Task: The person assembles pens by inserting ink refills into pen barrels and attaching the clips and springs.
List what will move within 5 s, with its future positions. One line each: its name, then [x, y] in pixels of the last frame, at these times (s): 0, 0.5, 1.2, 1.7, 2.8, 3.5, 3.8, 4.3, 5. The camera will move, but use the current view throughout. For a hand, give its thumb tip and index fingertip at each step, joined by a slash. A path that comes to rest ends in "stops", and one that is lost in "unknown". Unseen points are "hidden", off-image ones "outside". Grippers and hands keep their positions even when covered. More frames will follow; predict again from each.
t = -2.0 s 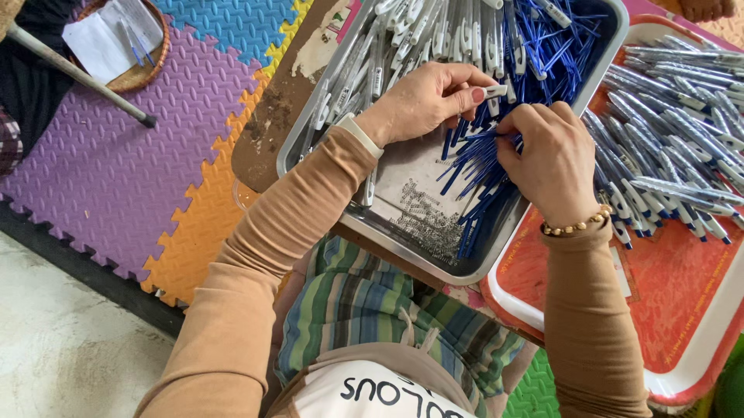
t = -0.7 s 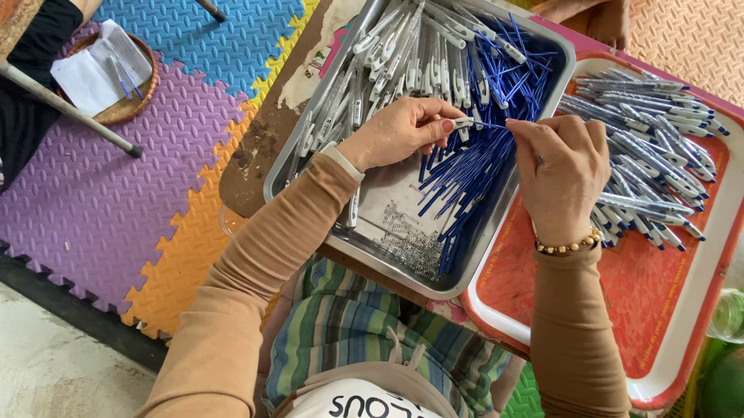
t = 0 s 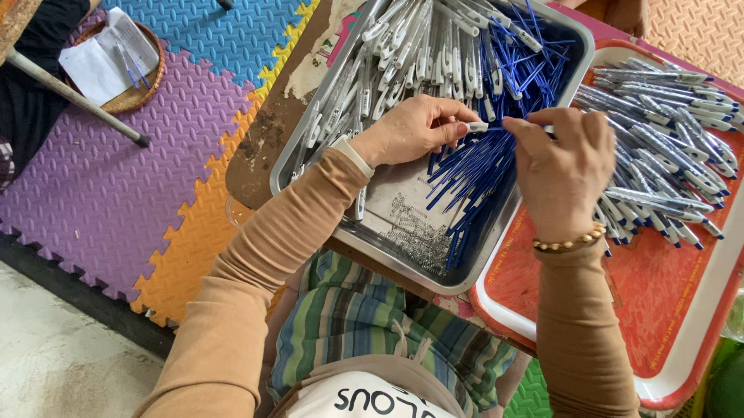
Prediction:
clear pen barrel with white clip: [474, 127] [474, 123] [478, 130] [482, 133] [481, 133] [481, 139] [483, 141] [485, 141] [496, 135]
thin blue ink refill: [496, 128] [511, 122] hidden hidden hidden hidden hidden hidden hidden
blue pen plunger: hidden hidden [557, 130] [539, 132] [521, 134] [514, 138] [513, 139] [516, 135] [521, 130]
left hand: [471, 128]/[482, 125] [467, 124]/[482, 123] [471, 131]/[486, 130] [476, 141]/[496, 133] [476, 141]/[496, 133] [477, 151]/[497, 133] [478, 152]/[501, 134] [482, 154]/[502, 135] [489, 145]/[514, 127]
right hand: [515, 116]/[507, 119] [545, 109]/[539, 120] [553, 129]/[542, 107] [554, 122]/[565, 114] [558, 119]/[562, 142] [536, 120]/[544, 146] [530, 120]/[538, 150] [518, 128]/[522, 157] [532, 124]/[529, 132]

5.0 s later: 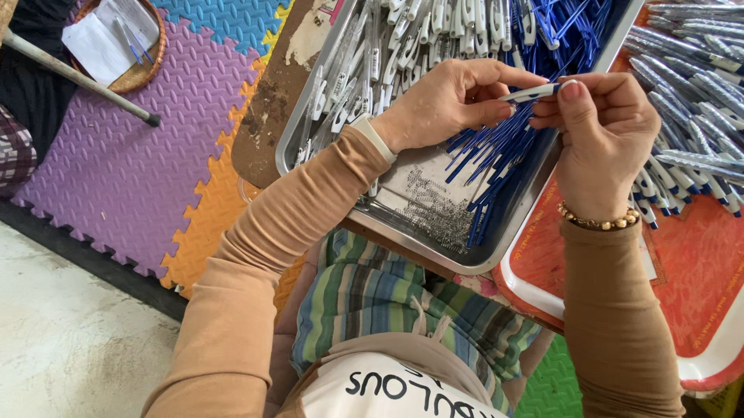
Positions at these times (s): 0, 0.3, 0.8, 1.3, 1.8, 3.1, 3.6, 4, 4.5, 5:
right hand: [571, 79]/[566, 88] [572, 81]/[565, 82] [562, 83]/[557, 88] [582, 78]/[580, 83] [583, 79]/[575, 75] [577, 79]/[580, 96] [574, 86]/[587, 97] [591, 73]/[579, 79] [588, 78]/[590, 93] [585, 82]/[592, 89]

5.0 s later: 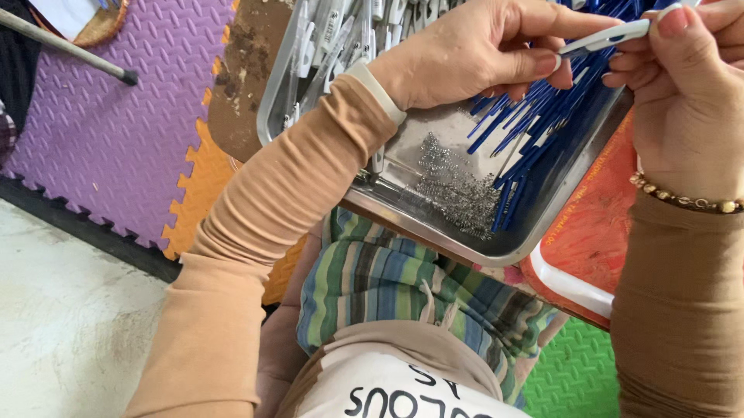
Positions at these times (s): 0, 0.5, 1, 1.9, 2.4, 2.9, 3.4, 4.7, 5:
clear pen barrel with white clip: [593, 41] [594, 42] [597, 42] [592, 38] [594, 73] [612, 49] [601, 48] hidden hidden
left hand: [567, 65]/[619, 24] [565, 65]/[613, 24] [561, 68]/[614, 28] [562, 65]/[617, 23] [563, 94]/[614, 62] [572, 64]/[620, 37] [570, 64]/[597, 48] [544, 36]/[549, 35] [549, 28]/[554, 28]
right hand: [674, 12]/[682, 21] [673, 19]/[652, 22] [672, 8]/[673, 37] [666, 7]/[659, 22] [657, 68]/[659, 59] [685, 29]/[678, 41] [640, 32]/[641, 29] outside outside

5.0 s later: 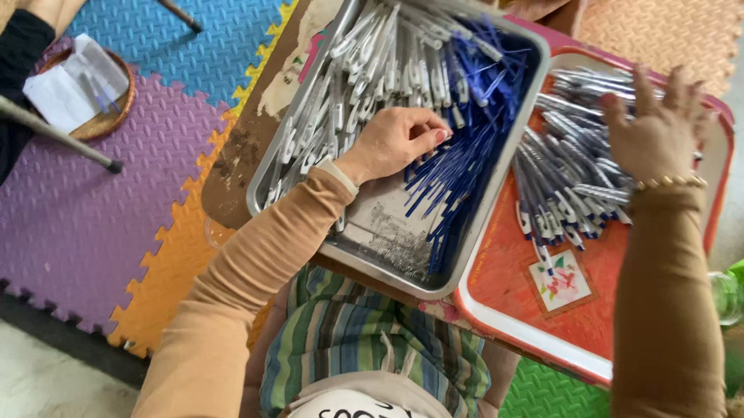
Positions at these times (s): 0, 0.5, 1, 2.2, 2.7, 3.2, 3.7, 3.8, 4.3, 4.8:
clear pen barrel with white clip: hidden hidden hidden [355, 219] [433, 117] [433, 148] [432, 145] [433, 144] [437, 155] [437, 160]
thin blue ink refill: hidden hidden hidden [405, 208] [425, 211] [514, 161] [495, 164] [498, 162] stops
small metal spring: hidden hidden hidden hidden [398, 218] [457, 143] [452, 139] hidden hidden hidden
left hand: [446, 135]/[450, 135] [426, 100]/[433, 102] [421, 97]/[401, 113] [358, 200]/[356, 203] [422, 129]/[428, 124] [421, 156]/[431, 149] [419, 152]/[429, 145] [419, 154]/[430, 145] [423, 163]/[431, 157] [424, 168]/[433, 160]
right hand: [607, 93]/[639, 63] [483, 110]/[490, 96] [427, 143]/[426, 146] [386, 216]/[392, 201] [405, 215]/[406, 215] [473, 130]/[480, 132] [458, 135]/[459, 136] [463, 132]/[458, 141] [573, 137]/[523, 99] [541, 126]/[511, 102]

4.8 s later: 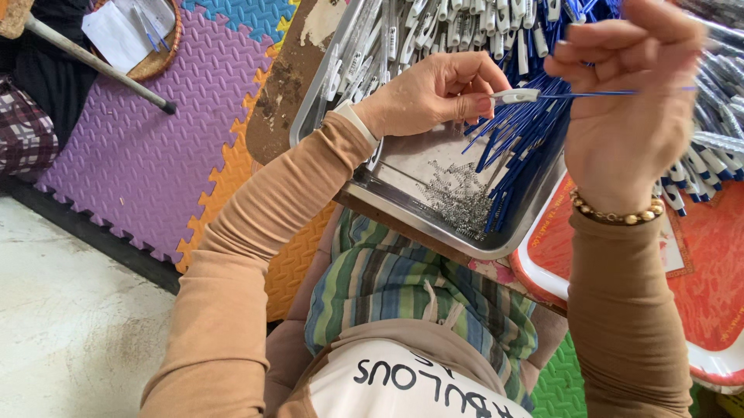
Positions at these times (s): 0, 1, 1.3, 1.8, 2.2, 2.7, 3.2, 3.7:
clear pen barrel with white clip: [511, 96] [509, 65] [510, 59] [512, 80] stops
blue pen plunger: hidden [475, 150] [502, 126] [581, 56] [570, 63] [554, 75] [548, 77] [543, 73]
left hand: [493, 106]/[506, 97] [488, 80]/[501, 68] [488, 76]/[497, 66] [490, 92]/[503, 84] stops
right hand: [678, 43]/[632, 11] [488, 147]/[493, 141] [543, 95]/[559, 85] [574, 53]/[616, 34] [585, 46]/[611, 39] [583, 50]/[608, 67] [570, 47]/[592, 76] [566, 47]/[573, 77]

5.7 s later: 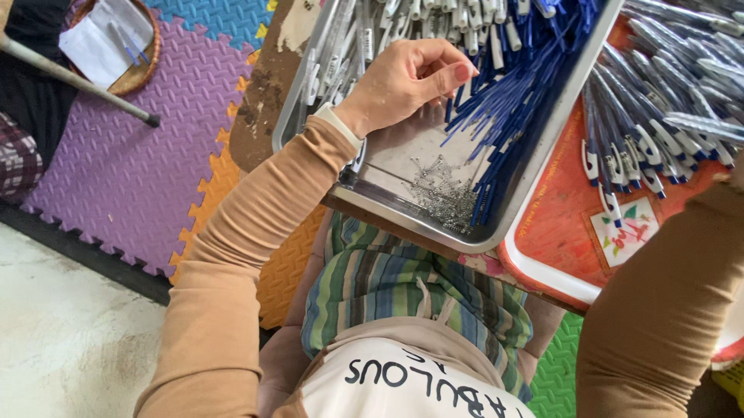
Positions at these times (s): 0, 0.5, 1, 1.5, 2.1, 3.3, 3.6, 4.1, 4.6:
clear pen barrel with white clip: hidden hidden hidden hidden [376, 133] [476, 49] stops
thin blue ink refill: hidden hidden hidden [490, 86] [457, 138] hidden hidden [451, 138] [450, 137]
left hand: [469, 73]/[472, 80] [464, 66]/[463, 74] [463, 71]/[461, 76] [354, 146]/[358, 133] [376, 119]/[373, 137] [473, 60]/[464, 53] stops
right hand: [709, 70]/[702, 39] [465, 119]/[464, 114] [479, 108]/[479, 104] [509, 88]/[504, 82] [464, 130]/[464, 122] [476, 131]/[472, 124] [467, 141]/[467, 131] [465, 129]/[469, 123] [467, 119]/[471, 122]

